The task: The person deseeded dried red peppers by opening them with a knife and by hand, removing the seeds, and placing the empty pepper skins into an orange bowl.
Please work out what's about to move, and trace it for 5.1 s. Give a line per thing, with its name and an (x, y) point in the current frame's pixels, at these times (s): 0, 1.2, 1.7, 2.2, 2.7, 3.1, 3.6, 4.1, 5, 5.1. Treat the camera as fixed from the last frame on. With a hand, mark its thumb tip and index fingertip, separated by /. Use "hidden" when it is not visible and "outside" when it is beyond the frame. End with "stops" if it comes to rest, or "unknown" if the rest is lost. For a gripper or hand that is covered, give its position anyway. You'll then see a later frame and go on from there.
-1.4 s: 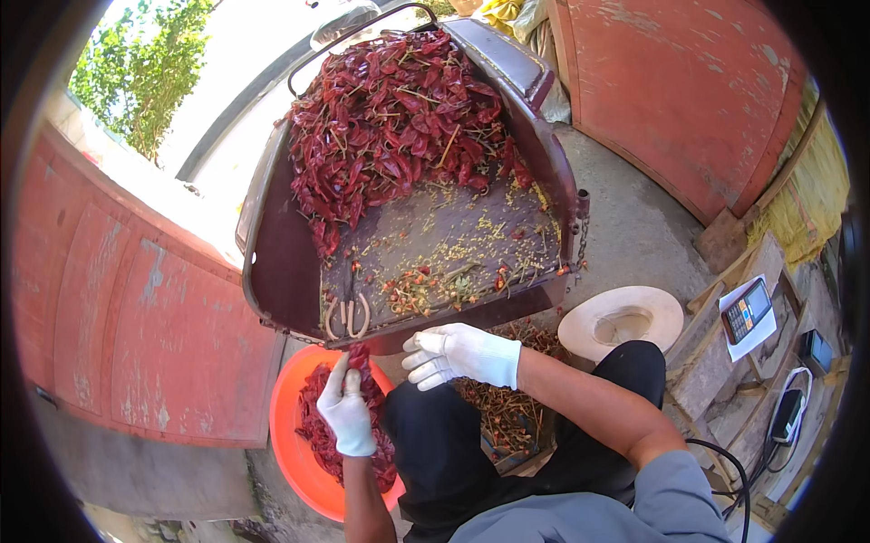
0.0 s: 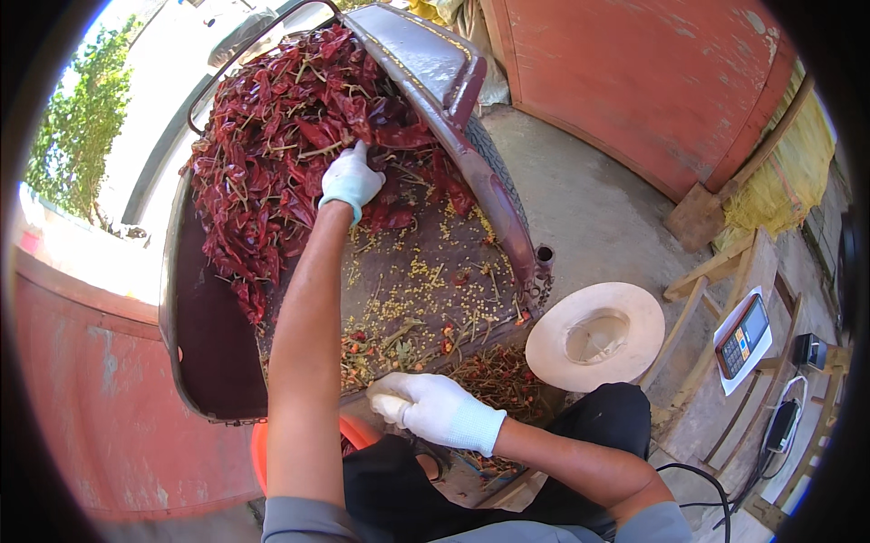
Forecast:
bunch of dried red peppers: hidden hidden (403, 325) (409, 330) (399, 322) (396, 365) (396, 386) (384, 389) (400, 377) (394, 380)
heap of dried red peppers: (364, 156) (359, 276) stops
left hand: (380, 175)/(361, 144) (329, 334)/(323, 319) (394, 316)/(381, 283) (398, 316)/(379, 294) (393, 348)/(386, 334) (391, 385)/(379, 359) (382, 382)/(384, 372) (344, 366)/(360, 360) (371, 352)/(360, 338) (376, 375)/(375, 358)
right hand: (378, 402)/(376, 397) (407, 327)/(415, 294) (420, 332)/(418, 319) (419, 319)/(413, 312) (384, 346)/(391, 314) (393, 377)/(400, 349) (377, 402)/(388, 387) (389, 400)/(394, 391) (394, 379)/(372, 353) (397, 381)/(365, 355)

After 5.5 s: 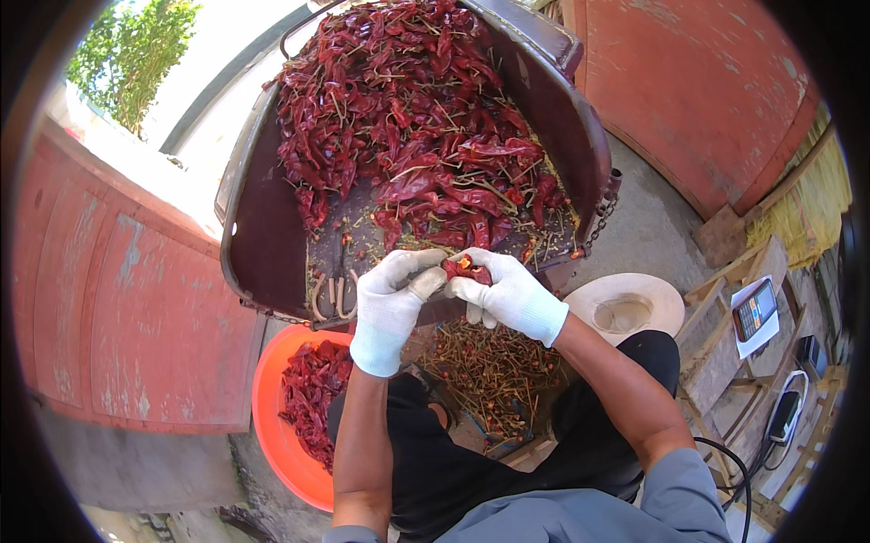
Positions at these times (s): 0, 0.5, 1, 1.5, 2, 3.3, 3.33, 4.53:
bunch of dried red peppers: (466, 271) (465, 291) (470, 283) (473, 277) (479, 278) (481, 285) (482, 286) (472, 285)
left hand: (437, 274)/(438, 255) (439, 266)/(447, 275) (441, 271)/(446, 260) (440, 269)/(443, 259) (448, 273)/(449, 265) (446, 273)/(454, 273) (448, 274)/(456, 274) (431, 221)/(424, 203)
right hand: (450, 284)/(447, 277) (448, 302)/(449, 304) (455, 289)/(450, 278) (457, 283)/(458, 273) (459, 283)/(461, 286) (459, 304)/(456, 307) (459, 306)/(455, 306) (453, 294)/(443, 298)

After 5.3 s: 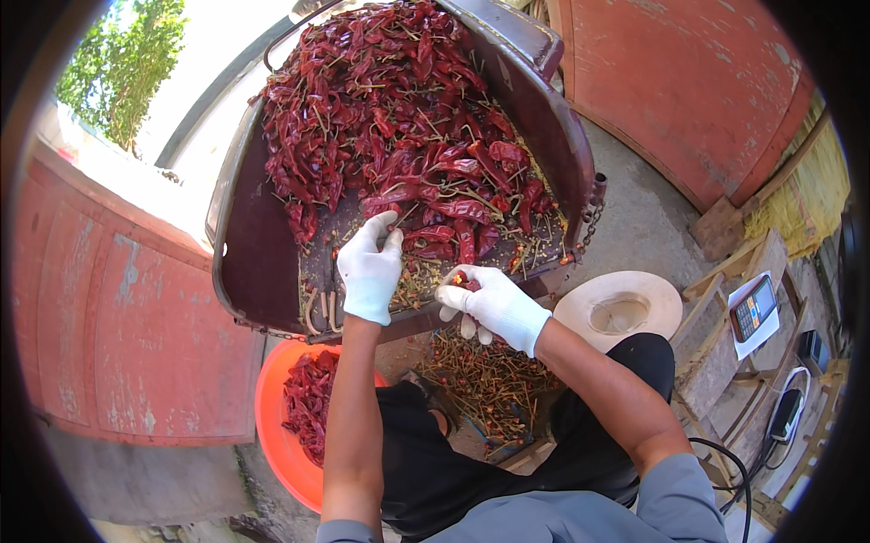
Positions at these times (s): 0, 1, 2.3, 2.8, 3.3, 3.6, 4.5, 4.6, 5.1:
bunch of dried red peppers: (464, 285) (471, 259) (475, 278) (483, 259) (493, 252) (483, 258) (456, 300) (456, 306) (451, 323)
dried red pepper: hidden hidden hidden hidden (507, 345) (422, 268) hidden hidden hidden
left hand: (396, 233)/(391, 214) (446, 303)/(445, 289) (467, 387)/(473, 378) (460, 401)/(463, 395) (494, 360)/(505, 334) (416, 281)/(418, 280) (420, 300)/(422, 281) (429, 305)/(430, 287) (421, 291)/(431, 295)
right hand: (439, 292)/(443, 299) (461, 255)/(459, 250) (469, 276)/(454, 272) (471, 256)/(459, 247) (464, 258)/(467, 251) (458, 263)/(452, 250) (431, 312)/(436, 305) (431, 324)/(437, 321) (438, 347)/(439, 335)

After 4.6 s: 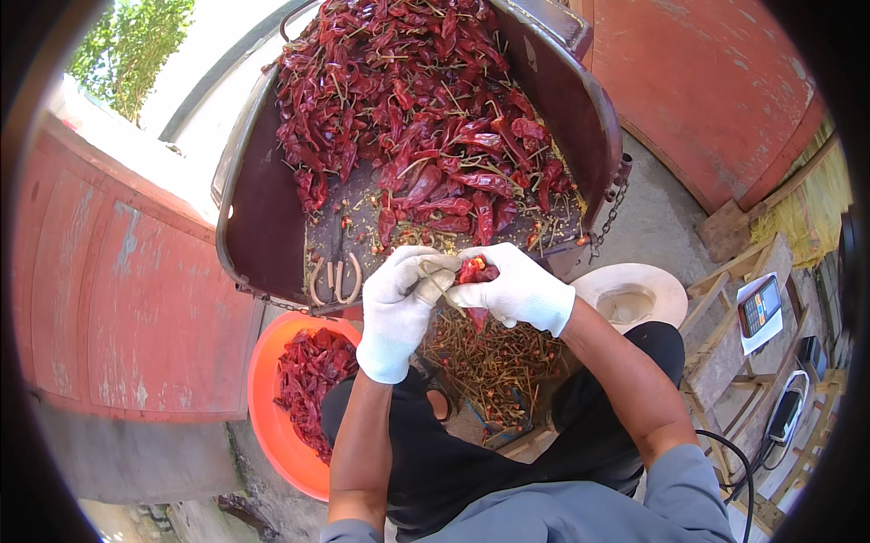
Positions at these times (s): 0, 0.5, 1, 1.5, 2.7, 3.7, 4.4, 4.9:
bunch of dried red peppers: (476, 278) (467, 297) (457, 337) (465, 306) (491, 246) (486, 252) (480, 277) (486, 312)
left hand: (447, 276)/(449, 257) (440, 261)/(449, 266) (437, 235)/(433, 221) (460, 220)/(450, 206) (437, 229)/(432, 217) (454, 243)/(458, 232) (455, 259)/(460, 256) (448, 294)/(441, 287)
right hand: (449, 295)/(454, 293) (452, 321)/(454, 309) (452, 371)/(443, 346) (460, 332)/(453, 310) (478, 226)/(481, 238) (462, 263)/(460, 238) (463, 293)/(468, 291) (483, 337)/(476, 318)

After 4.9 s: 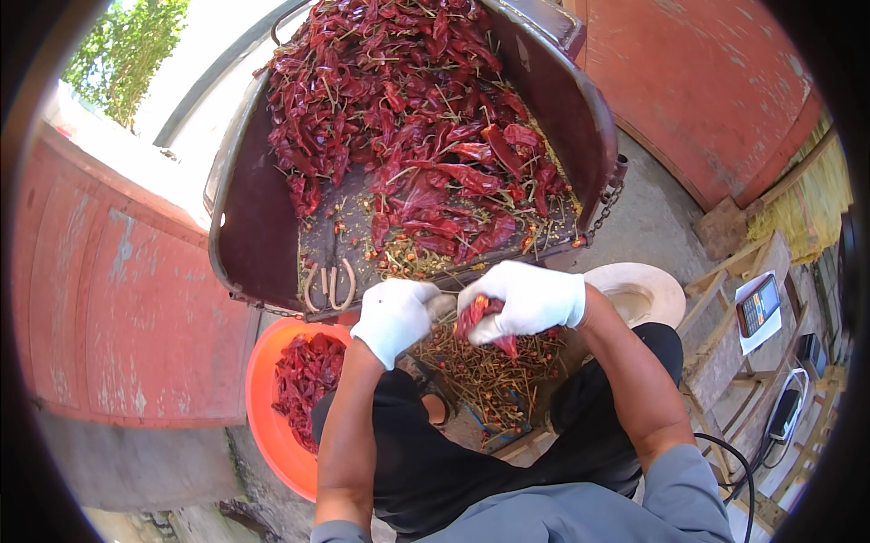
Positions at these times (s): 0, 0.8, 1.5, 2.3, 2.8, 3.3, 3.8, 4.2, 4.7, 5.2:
bunch of dried red peppers: (480, 316) (495, 243) (475, 250) (467, 287) (447, 328) (499, 242) (491, 226) (493, 229) (507, 227) (477, 257)
dried red pepper with stem: hidden hidden hidden hidden hidden hidden hidden hidden (457, 273) (439, 254)
left hand: (442, 297)/(434, 290) (421, 221)/(419, 201) (453, 272)/(445, 270) (441, 269)/(443, 259) (367, 234)/(384, 243) (478, 340)/(487, 332) (481, 349)/(480, 347) (484, 345)/(487, 339) (442, 287)/(444, 261) (437, 270)/(444, 270)
right hand: (478, 342)/(470, 322) (476, 252)/(482, 249) (453, 274)/(460, 236) (453, 292)/(453, 295) (443, 357)/(430, 333) (472, 253)/(471, 235) (472, 242)/(478, 229) (473, 243)/(477, 231) (488, 248)/(479, 223) (457, 277)/(448, 242)

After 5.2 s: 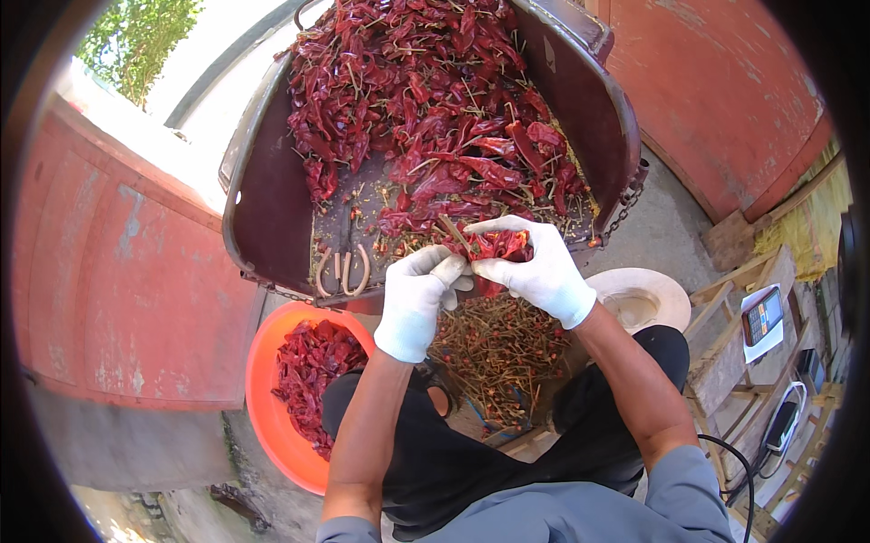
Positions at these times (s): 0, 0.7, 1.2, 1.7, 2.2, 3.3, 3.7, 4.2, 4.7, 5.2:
scissors with looped handles: (343, 254) (343, 254) (343, 254) (343, 254) (343, 254) (345, 253) (346, 261) (356, 239) (430, 290) (437, 323)
bunch of dried red peppers: (498, 250) (488, 262) (483, 267) (493, 260) (480, 290) (485, 253) (495, 242) (505, 233) (504, 245) (515, 249)
left hand: (456, 260)/(463, 261) (442, 268)/(443, 260) (426, 255)/(436, 256) (423, 244)/(427, 231) (454, 267)/(457, 262) (363, 280)/(341, 267) (360, 284)/(335, 267) (380, 281)/(352, 229) (457, 288)/(457, 283) (468, 331)/(469, 317)
right hand: (477, 267)/(470, 233) (481, 274)/(470, 244) (470, 283)/(468, 260) (482, 258)/(482, 251) (473, 311)/(470, 289) (468, 270)/(465, 247) (479, 254)/(480, 232) (486, 243)/(490, 222) (491, 260)/(481, 234) (510, 245)/(487, 225)

